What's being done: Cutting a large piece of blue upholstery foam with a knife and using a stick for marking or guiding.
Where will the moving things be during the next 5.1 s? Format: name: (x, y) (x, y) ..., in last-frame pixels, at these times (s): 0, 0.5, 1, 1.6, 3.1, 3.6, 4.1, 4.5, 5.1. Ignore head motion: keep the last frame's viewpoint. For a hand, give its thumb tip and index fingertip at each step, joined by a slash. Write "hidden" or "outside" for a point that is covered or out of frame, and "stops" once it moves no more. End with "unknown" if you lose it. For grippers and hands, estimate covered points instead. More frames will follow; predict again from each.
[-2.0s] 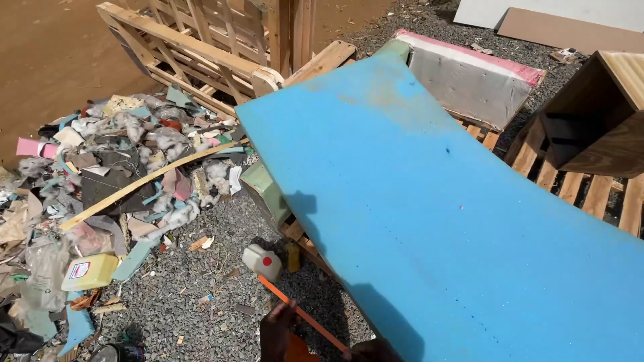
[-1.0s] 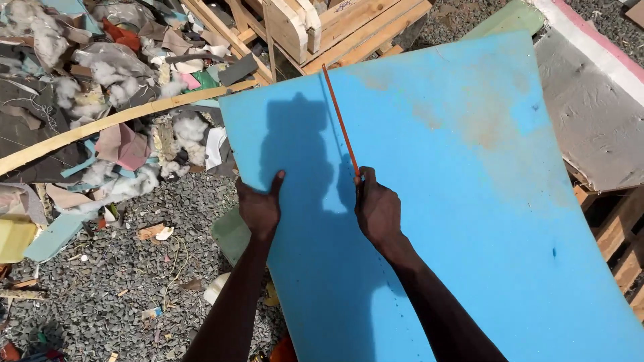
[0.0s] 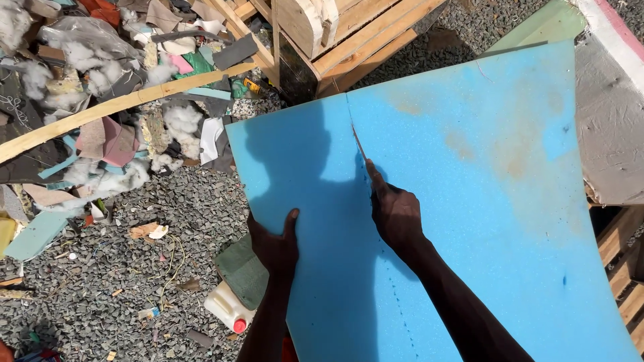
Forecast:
orange hacksaw blade: (363, 156) (368, 181) (375, 203) (378, 227) (400, 342) outside outside outside outside
large blue foam sheet: (433, 221) (435, 227) (441, 233) (442, 260) (439, 327) (437, 330) (434, 340) (425, 330) outside
left hand: (297, 207)/(254, 207) (293, 205)/(254, 206) (291, 206)/(257, 207) (292, 209)/(257, 209) outside/(274, 336) outside/(268, 338) outside/(267, 345) outside/(267, 344) outside
right hand: (379, 191)/(369, 165) (386, 220)/(375, 198) (390, 241)/(379, 222) (386, 244)/(375, 223) outside outside outside outside outside

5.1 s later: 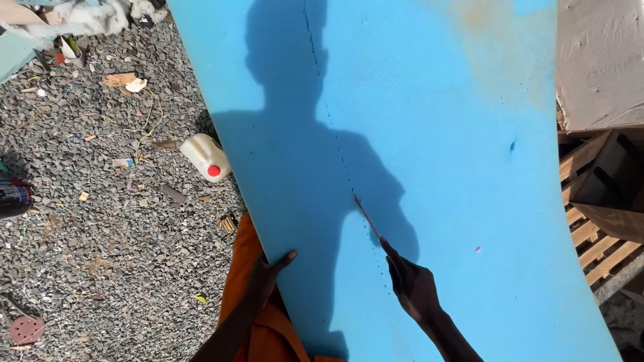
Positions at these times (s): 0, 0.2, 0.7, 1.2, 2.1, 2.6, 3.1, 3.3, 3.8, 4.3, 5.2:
orange hacksaw blade: (368, 219) (357, 200) (378, 247) (389, 282) (392, 293) (396, 306) (400, 323) outside outside outside outside
large blue foam sheet: (402, 176) (409, 209) (440, 288) (430, 294) (457, 328) (457, 329) (457, 350) outside outside outside outside
left hand: (294, 255)/(285, 243) (302, 283)/(287, 262) (334, 307)/(313, 294) (323, 302)/(301, 277) outside outside outside outside outside outside outside
right hand: (389, 263)/(384, 241) (363, 213)/(355, 195) (387, 274)/(379, 257) (406, 318)/(396, 302) (401, 306)/(391, 292) (403, 317)/(394, 304) (408, 333)/(397, 319) outside outside outside outside

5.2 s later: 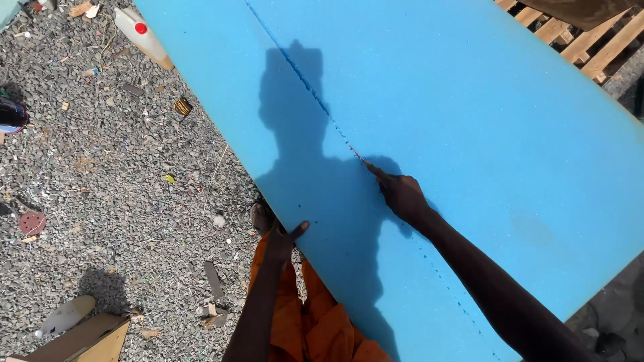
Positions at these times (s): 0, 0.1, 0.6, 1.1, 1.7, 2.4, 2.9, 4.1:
orange hacksaw blade: (366, 164) (379, 181) (393, 204) (373, 220) (396, 274) (429, 325) (445, 338) outside
large blue foam sheet: (397, 131) (401, 131) (433, 155) (415, 210) (438, 257) (433, 268) (423, 267) (425, 265)
left hand: (309, 220)/(288, 211) (312, 222)/(287, 215) (357, 291)/(337, 268) (338, 311)/(324, 290) (337, 337)/(324, 315) (338, 349)/(327, 324) (341, 350)/(327, 320) (323, 330)/(317, 303)
right hand: (381, 182)/(368, 166) (401, 209)/(387, 193) (412, 234)/(404, 210) (385, 237)/(372, 222) (411, 295)/(396, 279) (454, 357)/(435, 336) outside/(452, 352) outside

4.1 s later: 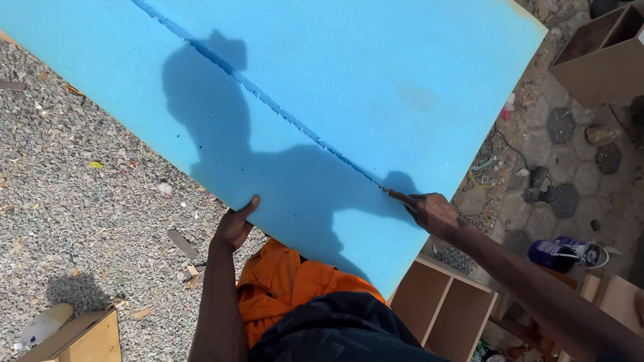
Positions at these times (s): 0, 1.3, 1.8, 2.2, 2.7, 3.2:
orange hacksaw blade: (392, 193) (428, 219) (439, 227) (431, 185) (413, 95) (351, 58)
large blue foam sheet: (307, 96) (289, 62) (290, 69) (303, 64) (327, 18) (327, 18)
long blue foam strip: hidden hidden hidden hidden (200, 148) (228, 135)
left hand: (258, 200)/(252, 189) (259, 201)/(260, 196) (261, 198)/(254, 191) (267, 190)/(257, 184) (267, 223)/(251, 204) (266, 207)/(257, 191)
right hand: (406, 205)/(387, 195) (450, 240)/(422, 220) (493, 243)/(478, 220) unknown

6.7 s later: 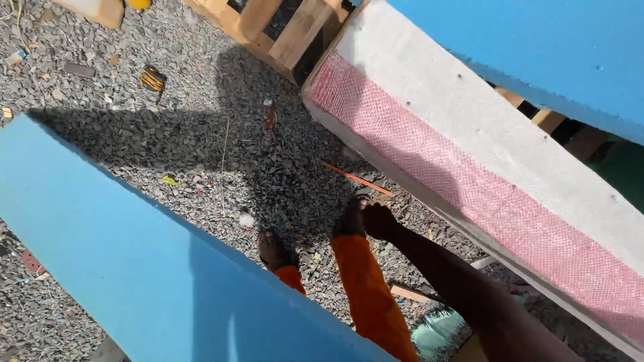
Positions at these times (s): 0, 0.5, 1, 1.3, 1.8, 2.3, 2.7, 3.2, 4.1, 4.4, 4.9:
orange hacksaw blade: (357, 179) (359, 185) (330, 238) (386, 355) hidden hidden outside outside outside outside hidden
long blue foam strip: hidden hidden hidden outside hidden outside (627, 244) (557, 173) (441, 130) (474, 131) outside
right hand: (365, 226)/(367, 216) (354, 186)/(356, 178) (341, 239)/(355, 241) outside unknown

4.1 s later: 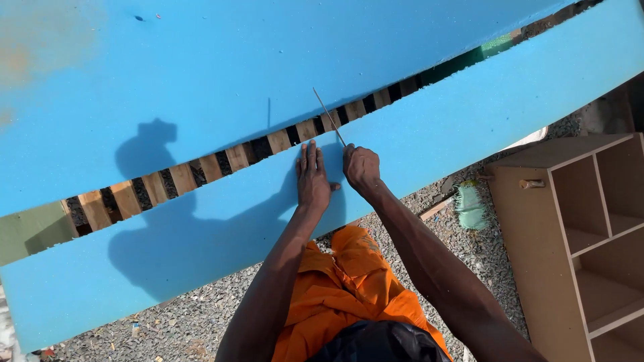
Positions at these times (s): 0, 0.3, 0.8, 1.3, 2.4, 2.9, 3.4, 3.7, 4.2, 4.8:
orange hacksaw blade: (331, 121) (357, 162) (352, 187) (311, 137) (343, 152) (351, 178) (364, 195) (375, 228) (388, 217) (409, 200)
long blue foam strip: (332, 181) (340, 172) (349, 167) (349, 167) (345, 172) (348, 171) (352, 168) (349, 170) (258, 191) (144, 152)
left hand: (340, 181)/(320, 147) (341, 180)/(322, 144) (355, 178)/(354, 148) (325, 136)/(337, 129) (335, 149)/(325, 133) (330, 146)/(322, 133) (325, 150)/(316, 133) (323, 146)/(314, 131) (242, 142)/(235, 122) (106, 129)/(85, 130)
right hand: (345, 151)/(353, 148) (369, 195)/(380, 195) (381, 207)/(377, 236) (350, 200)/(348, 220) (364, 190)/(369, 197) (366, 204)/(370, 208) (372, 216)/(376, 216) (389, 256)/(388, 257) (412, 297)/(422, 316) (429, 255)/(422, 269)

